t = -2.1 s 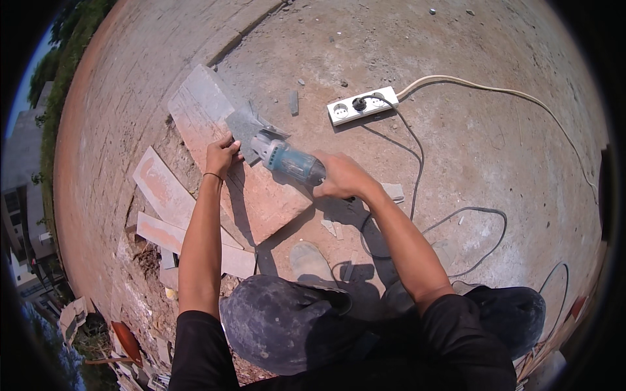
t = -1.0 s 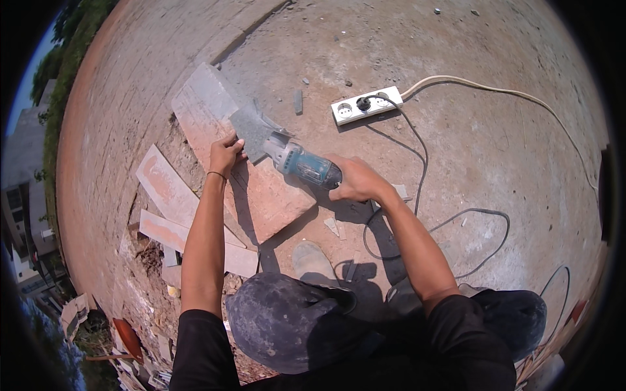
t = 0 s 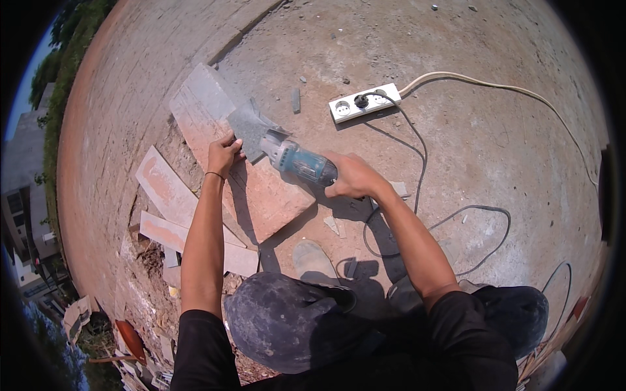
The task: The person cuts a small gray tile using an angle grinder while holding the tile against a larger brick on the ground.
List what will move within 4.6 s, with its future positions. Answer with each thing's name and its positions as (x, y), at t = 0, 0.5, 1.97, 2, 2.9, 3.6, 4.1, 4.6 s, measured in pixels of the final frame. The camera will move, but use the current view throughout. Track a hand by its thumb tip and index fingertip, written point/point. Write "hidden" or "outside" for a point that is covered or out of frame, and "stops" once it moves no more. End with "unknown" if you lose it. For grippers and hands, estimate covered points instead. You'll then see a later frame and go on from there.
teal angle grinder: (300, 162) (297, 161) (291, 159) (291, 159) (269, 155) (272, 153) stops
small gray tile: (247, 132) (247, 130) (246, 129) (247, 129) (236, 122) stops
right hand: (329, 191)/(321, 159) (326, 190)/(319, 158) (319, 187)/(318, 160) (319, 187)/(319, 161) (291, 189)/(296, 161) (290, 185)/(297, 161) (293, 185)/(293, 154) (294, 186)/(299, 160)

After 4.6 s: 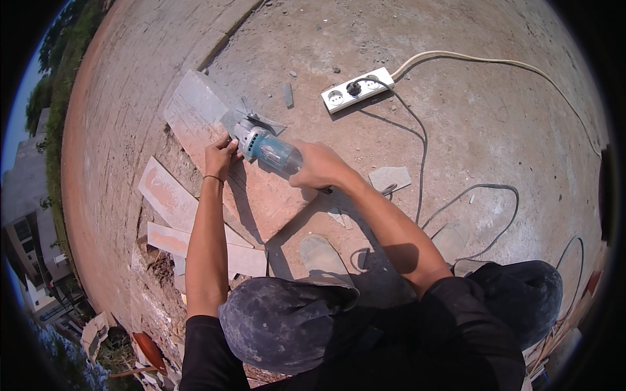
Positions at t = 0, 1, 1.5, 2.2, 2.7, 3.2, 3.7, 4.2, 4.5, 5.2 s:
teal angle grinder: (273, 152) (274, 150) (272, 150) (268, 149) (271, 148) (274, 148) (272, 139) (289, 124) (243, 138) (233, 132)
small gray tile: (232, 123) (232, 123) (231, 123) (229, 123) (231, 122) (231, 123) (240, 135) (257, 135) (273, 134) (269, 134)
left hand: (236, 142)/(233, 132) (238, 140)/(232, 133) (237, 140)/(233, 133) (236, 140)/(232, 133) (237, 140)/(233, 132) (236, 140)/(233, 132) (242, 140)/(221, 123) (246, 147)/(227, 124) (244, 151)/(231, 133) (243, 153)/(231, 130)
right hand: (294, 180)/(296, 154) (298, 177)/(300, 153) (295, 178)/(298, 153) (289, 178)/(293, 154) (291, 177)/(293, 151) (296, 176)/(297, 151) (292, 176)/(294, 146) (299, 162)/(303, 139) (252, 173)/(267, 151) (236, 165)/(254, 142)

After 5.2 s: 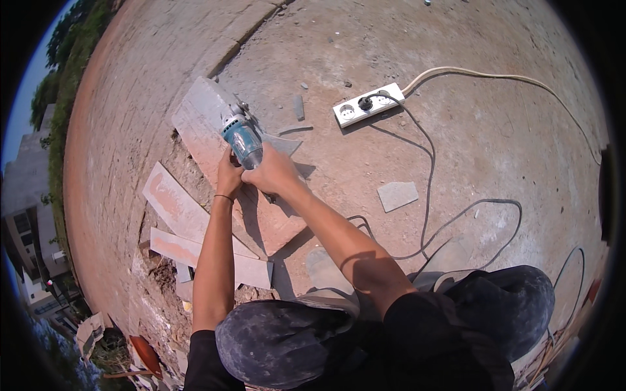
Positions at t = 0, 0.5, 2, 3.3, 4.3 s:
teal angle grinder: (244, 142) (245, 142) (253, 154) (312, 174) (315, 138)
small gray tile: (279, 146) (280, 144) (282, 146) (265, 147) (261, 151)
left hand: (252, 163)/(241, 140) (252, 163)/(239, 140) (252, 162)/(248, 144) (253, 158)/(237, 138) (260, 167)/(234, 163)
right hand: (246, 176)/(264, 153) (246, 176)/(264, 153) (259, 189)/(275, 164) (332, 210)/(330, 184) (326, 181)/(326, 168)

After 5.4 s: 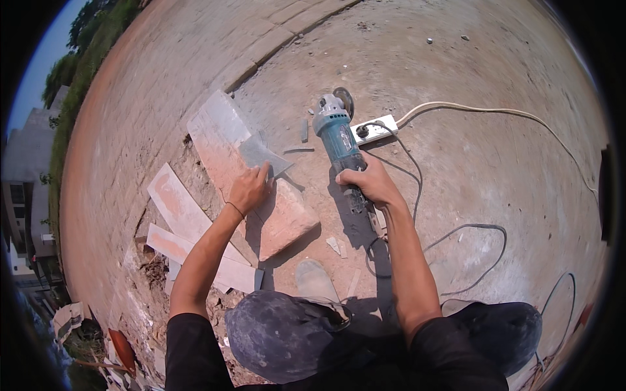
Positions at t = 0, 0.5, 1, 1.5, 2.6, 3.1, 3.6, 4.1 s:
teal angle grinder: (339, 142) (350, 139) (331, 145) (312, 156) (262, 180) stops
small gray tile: (263, 156) (265, 154) (254, 177) (265, 171) (280, 169) (284, 169) stops
left hand: (275, 184)/(265, 165) (279, 170)/(263, 152) (240, 159)/(243, 159) (250, 171)/(234, 157) (253, 180)/(238, 164) stops
right hand: (341, 177)/(342, 167) (350, 177)/(352, 168) (335, 181)/(337, 169) (317, 193)/(323, 178) (266, 215)/(283, 194) stops

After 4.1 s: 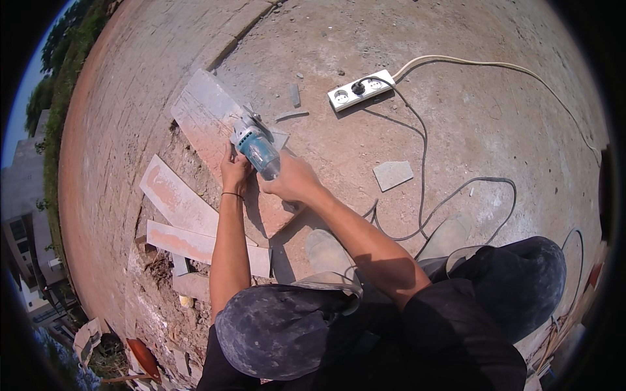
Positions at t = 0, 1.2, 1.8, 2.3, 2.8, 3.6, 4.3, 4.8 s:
teal angle grinder: (258, 151) (262, 153) (263, 153) (264, 155) (265, 154) (268, 155) (310, 117) (316, 112)
small gray tile: (279, 141) (280, 140) (279, 140) (279, 141) (280, 140) (244, 127) (267, 139) (272, 139)
left hand: (248, 155)/(227, 141) (247, 156)/(227, 140) (247, 157)/(227, 140) (248, 157)/(227, 139) (247, 157)/(228, 137) (248, 156)/(228, 141) (260, 134)/(240, 109) (266, 130)/(241, 114)
right hand: (268, 187)/(284, 162) (274, 187)/(289, 164) (277, 188)/(290, 163) (275, 190)/(291, 166) (278, 190)/(291, 167) (280, 188)/(294, 164) (318, 154)/(326, 135) (324, 152)/(329, 136)

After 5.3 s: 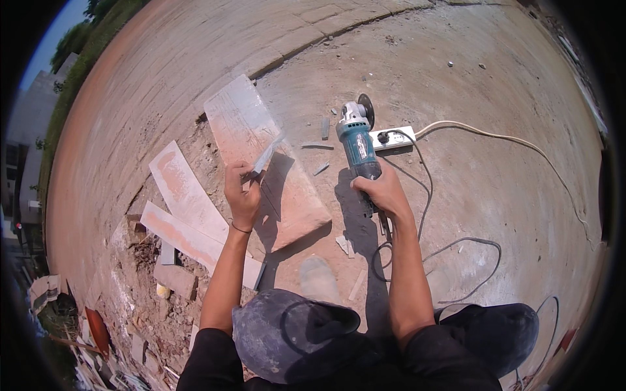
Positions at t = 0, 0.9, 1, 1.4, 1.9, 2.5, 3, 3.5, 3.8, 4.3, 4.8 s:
teal angle grinder: (358, 145) (346, 151) (344, 152) (343, 151) (362, 150) (351, 133) (334, 133) (359, 137) (364, 138) (360, 141) (361, 144)
small gray tile: (264, 158) (280, 180) (280, 180) (280, 180) (286, 184) (260, 147) (263, 151) (280, 171) (283, 166) (273, 160) (296, 172)
left hand: (257, 173)/(254, 167) (351, 210)/(354, 207) (351, 203)/(357, 200) (357, 214)/(349, 201) (282, 182)/(274, 144) (244, 152)/(236, 148) (244, 155)/(240, 157) (270, 149)/(266, 141) (314, 197)/(283, 171) (255, 175)/(261, 178) (317, 203)/(287, 175)
right hand: (358, 182)/(362, 171) (345, 184)/(346, 177) (343, 185)/(343, 178) (332, 178)/(350, 160) (351, 181)/(361, 168) (343, 165)/(352, 151) (330, 164)/(341, 148) (351, 168)/(359, 158) (355, 167)/(364, 158) (353, 174)/(363, 159) (354, 174)/(362, 161)

